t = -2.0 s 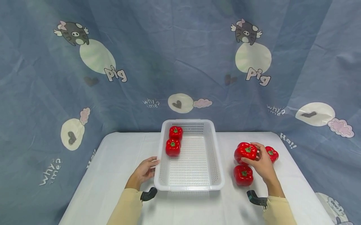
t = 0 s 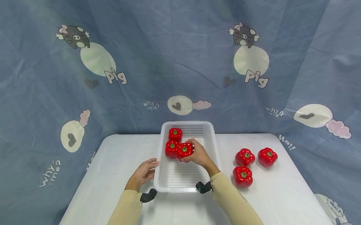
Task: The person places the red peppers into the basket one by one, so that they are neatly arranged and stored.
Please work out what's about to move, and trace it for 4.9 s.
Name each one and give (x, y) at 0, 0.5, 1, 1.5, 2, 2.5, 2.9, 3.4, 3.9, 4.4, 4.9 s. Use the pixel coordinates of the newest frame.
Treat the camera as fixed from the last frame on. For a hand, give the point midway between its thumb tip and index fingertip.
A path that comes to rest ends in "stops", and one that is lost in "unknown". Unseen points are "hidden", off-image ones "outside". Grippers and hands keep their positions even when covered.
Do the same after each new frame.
red bell pepper: (185, 151) (180, 153) (176, 161) (175, 167) (174, 167) stops
right hand: (178, 150) (173, 152) (170, 157) (169, 164) (169, 165) (167, 164) (165, 165) (169, 162) (180, 155) (196, 151) (216, 152)

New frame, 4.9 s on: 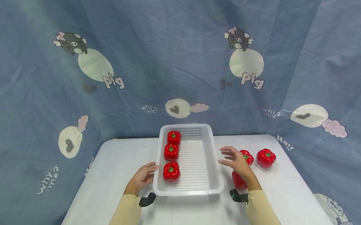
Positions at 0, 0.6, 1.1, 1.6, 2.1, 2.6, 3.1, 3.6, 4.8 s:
red bell pepper: (239, 180) (239, 180) (242, 178) (243, 178) (242, 178) (240, 174) (236, 164) (229, 154) (204, 144)
right hand: (214, 154) (235, 165) (234, 173) (236, 175) (236, 175) (235, 171) (231, 162) (224, 152) (199, 141)

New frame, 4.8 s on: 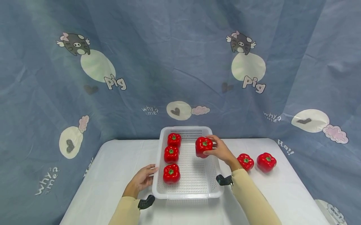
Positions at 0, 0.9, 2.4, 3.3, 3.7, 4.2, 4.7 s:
red bell pepper: (204, 147) (196, 144) (190, 142) stops
right hand: (199, 143) (191, 142) (187, 140) (187, 138) (190, 138) (193, 142) (200, 146)

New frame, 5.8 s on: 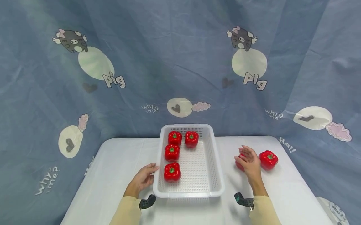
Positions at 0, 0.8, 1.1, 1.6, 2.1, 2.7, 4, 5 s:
red bell pepper: (242, 162) (242, 162) (246, 160) (246, 161) (244, 161) (240, 157) (224, 146) (202, 146)
right hand: (233, 150) (241, 158) (242, 159) (241, 158) (240, 158) (237, 153) (220, 143) (197, 143)

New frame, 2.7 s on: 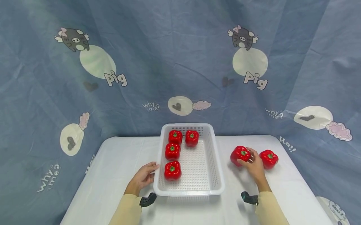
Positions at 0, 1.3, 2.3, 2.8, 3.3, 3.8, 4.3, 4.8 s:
red bell pepper: (240, 156) (224, 145) (202, 145) (194, 149) (190, 151) stops
right hand: (237, 152) (221, 142) (197, 142) (190, 145) (186, 149) (185, 148) (186, 148) (195, 142)

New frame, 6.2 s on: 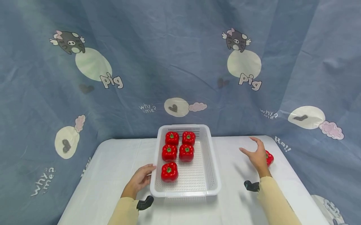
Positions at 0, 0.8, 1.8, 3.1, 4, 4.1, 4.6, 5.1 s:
red bell pepper: (268, 158) (268, 158) (262, 159) (238, 154) (217, 150) (214, 150) (202, 154) (194, 159)
right hand: (240, 142) (260, 150) (256, 154) (231, 149) (212, 145) (208, 146) (195, 151) (187, 156)

